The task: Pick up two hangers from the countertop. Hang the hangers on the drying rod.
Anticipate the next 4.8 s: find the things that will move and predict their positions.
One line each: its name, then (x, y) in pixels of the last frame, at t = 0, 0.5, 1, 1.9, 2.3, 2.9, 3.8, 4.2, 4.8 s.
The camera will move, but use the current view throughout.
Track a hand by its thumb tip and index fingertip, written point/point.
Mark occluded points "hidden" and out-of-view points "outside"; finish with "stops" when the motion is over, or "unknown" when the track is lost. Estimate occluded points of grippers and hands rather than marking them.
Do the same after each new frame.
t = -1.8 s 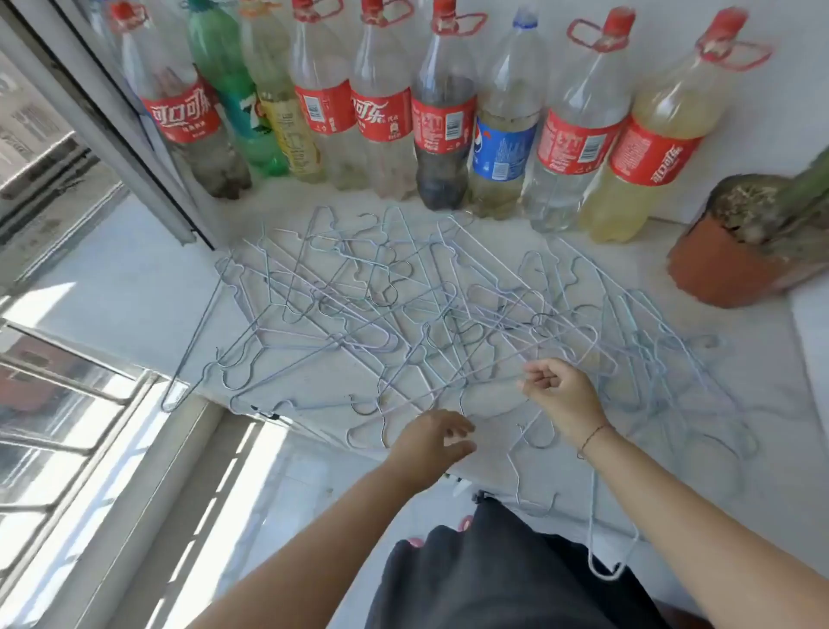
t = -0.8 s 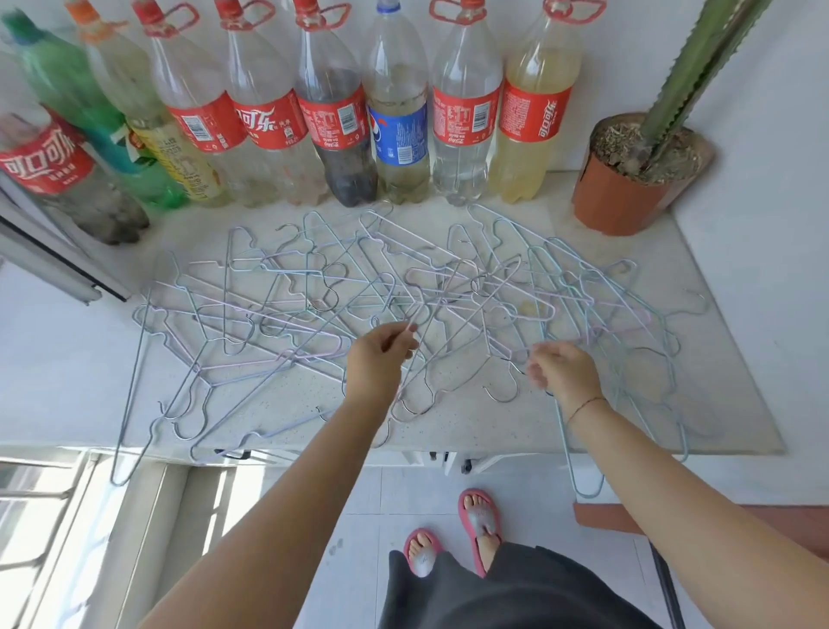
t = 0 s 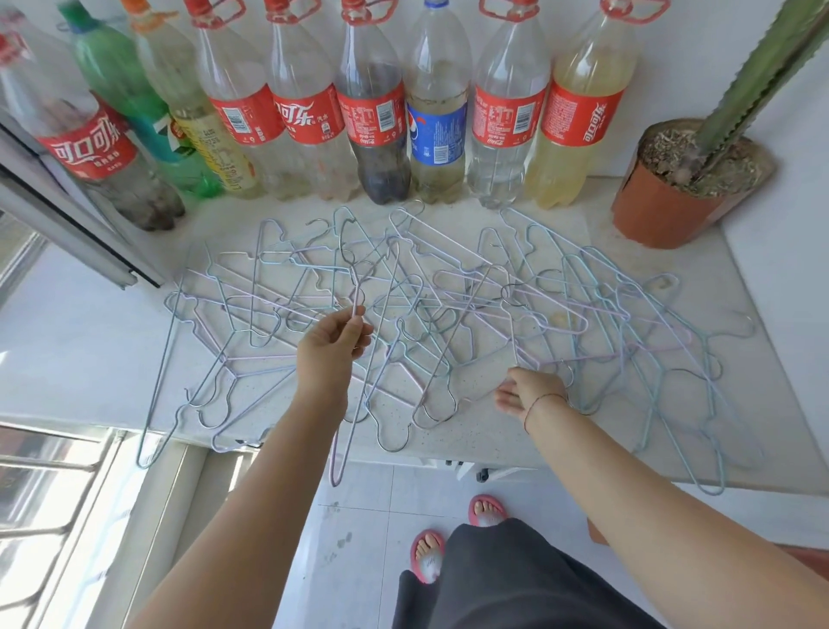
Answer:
pale pink wire hanger: (360, 353) (342, 346) (260, 381) outside hidden hidden hidden hidden hidden
small pink wire hanger: (514, 345) (471, 344) (315, 445) outside hidden hidden hidden hidden hidden
left hand: (356, 321)/(365, 310) (338, 316)/(345, 306) (236, 360)/(242, 347) unknown
right hand: (507, 378)/(512, 378) (471, 328)/(468, 330) (383, 322)/(369, 325) outside unknown

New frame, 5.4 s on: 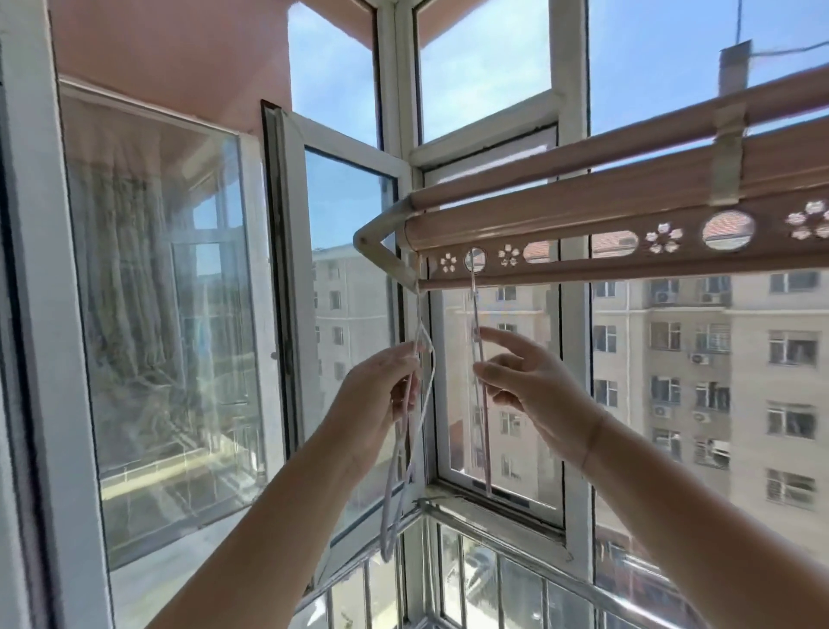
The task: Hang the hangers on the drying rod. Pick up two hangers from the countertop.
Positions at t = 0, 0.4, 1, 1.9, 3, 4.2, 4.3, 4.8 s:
left hand: (411, 362)/(426, 345) (411, 372)/(426, 361) (434, 491)/(447, 497) unknown
right hand: (473, 369)/(471, 328) (462, 378)/(467, 346) (613, 470)/(608, 451) unknown

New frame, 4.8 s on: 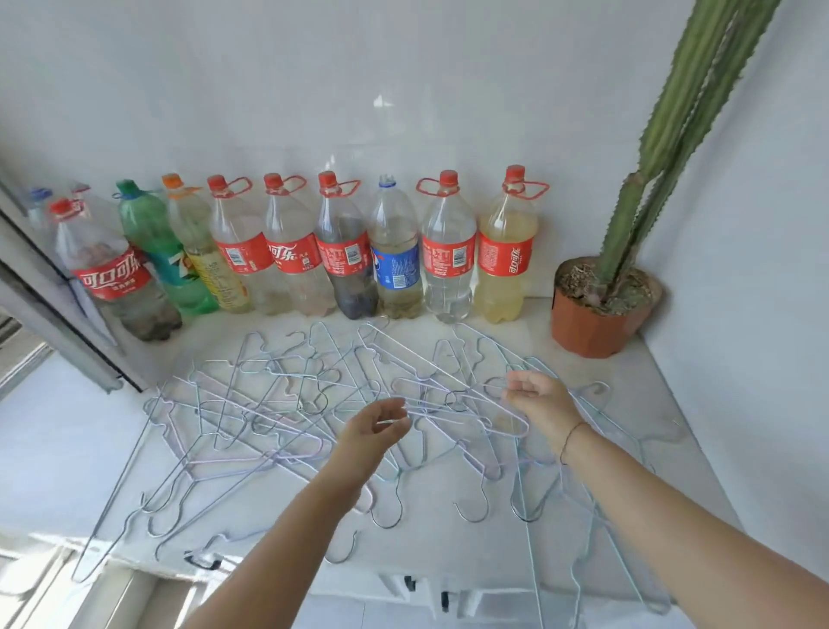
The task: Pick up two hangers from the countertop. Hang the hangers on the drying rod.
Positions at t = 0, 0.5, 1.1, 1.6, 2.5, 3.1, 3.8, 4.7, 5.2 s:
pale grey wire hanger: (486, 396) (478, 387) (495, 335) (504, 332) (458, 336) (433, 373) (445, 416) (432, 584) outside
light blue wire hanger: hidden hidden hidden hidden hidden (607, 454) (611, 492) (623, 514) outside
left hand: (408, 423)/(407, 402) (427, 392)/(425, 379) (468, 352)/(469, 345) (473, 355)/(474, 347) (430, 313)/(433, 301) (441, 348)/(452, 342) (455, 387)/(465, 383) (425, 537)/(433, 527) outside
right hand: (502, 395)/(502, 378) (488, 381)/(478, 374) (498, 337)/(494, 329) (516, 325)/(514, 322) (475, 321)/(467, 314) (561, 398)/(555, 390) (564, 508)/(565, 495) (580, 461)/(580, 461) outside

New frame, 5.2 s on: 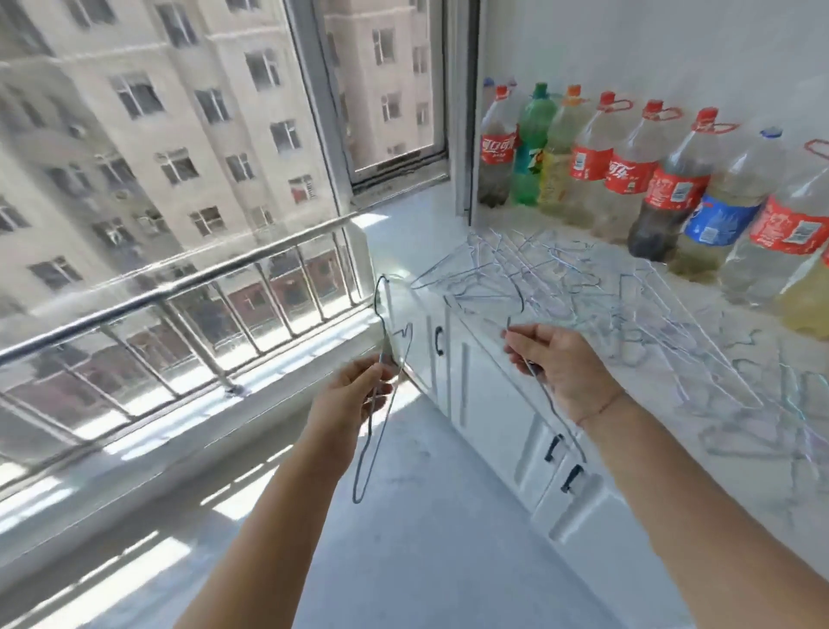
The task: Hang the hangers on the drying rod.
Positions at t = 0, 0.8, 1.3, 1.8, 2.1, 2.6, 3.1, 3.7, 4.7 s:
light blue wire hanger: (518, 370) outside hidden hidden hidden hidden hidden hidden hidden
right hand: (505, 338)/(502, 333) outside unknown

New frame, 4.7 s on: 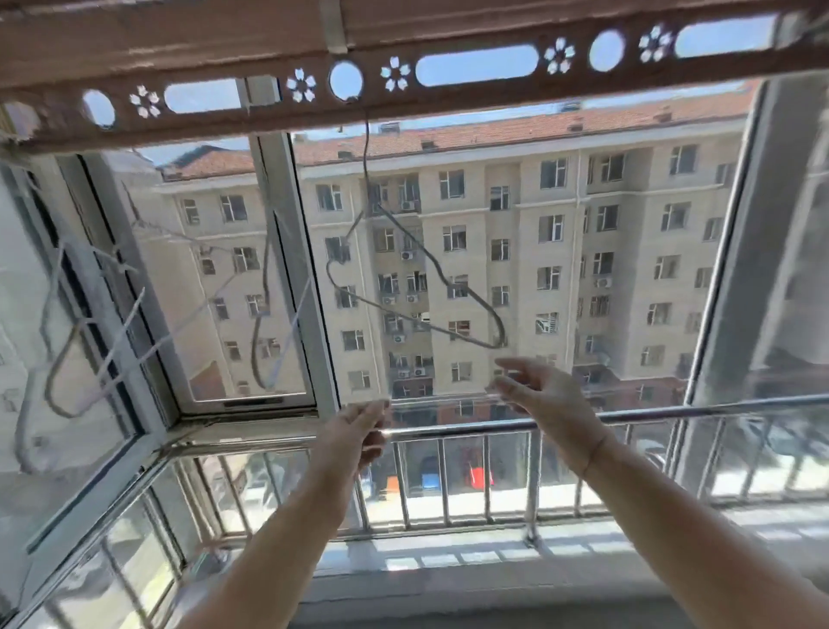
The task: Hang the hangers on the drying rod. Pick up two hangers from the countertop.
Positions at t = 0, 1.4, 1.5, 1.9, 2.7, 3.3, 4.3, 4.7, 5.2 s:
left hand: (381, 406)/(394, 411) outside outside unknown

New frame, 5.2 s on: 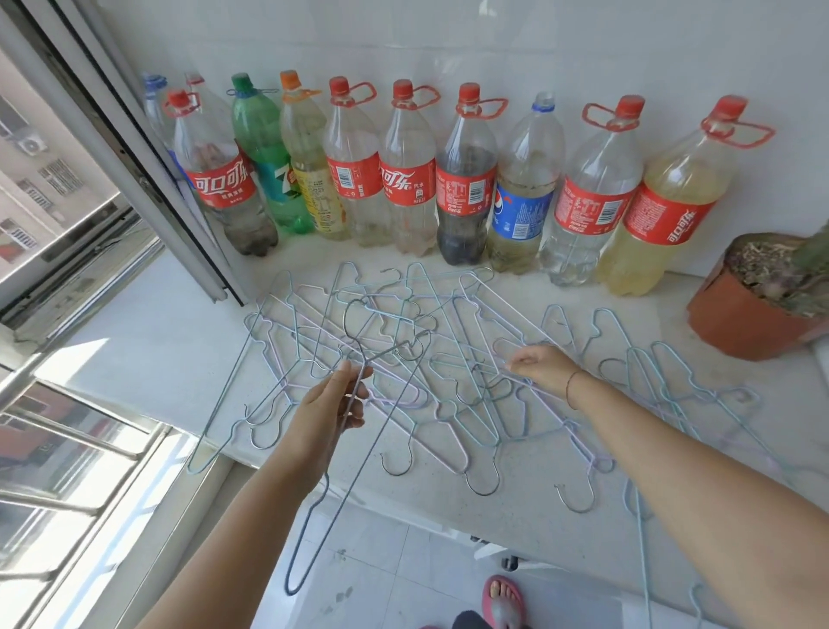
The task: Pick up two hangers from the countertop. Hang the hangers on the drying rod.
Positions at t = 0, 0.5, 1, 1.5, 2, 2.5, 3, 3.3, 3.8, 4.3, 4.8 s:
lavender blue wire hanger: (352, 434) (353, 429) (372, 438) (376, 454) (351, 479) (273, 578) outside outside hidden hidden hidden
pinkish white wire hanger: (538, 353) (536, 349) (530, 350) (529, 355) (567, 347) (441, 415) outside hidden hidden hidden hidden
left hand: (348, 362)/(376, 370) (357, 353)/(386, 360) (375, 354)/(396, 361) (369, 375)/(393, 378) (327, 420)/(358, 420) (168, 587)/(231, 566) outside unknown
right hand: (505, 368)/(505, 365) (506, 367)/(505, 367) (507, 365)/(505, 364) (504, 391)/(503, 373) (541, 318)/(538, 307) (418, 399)/(408, 398) outside unknown

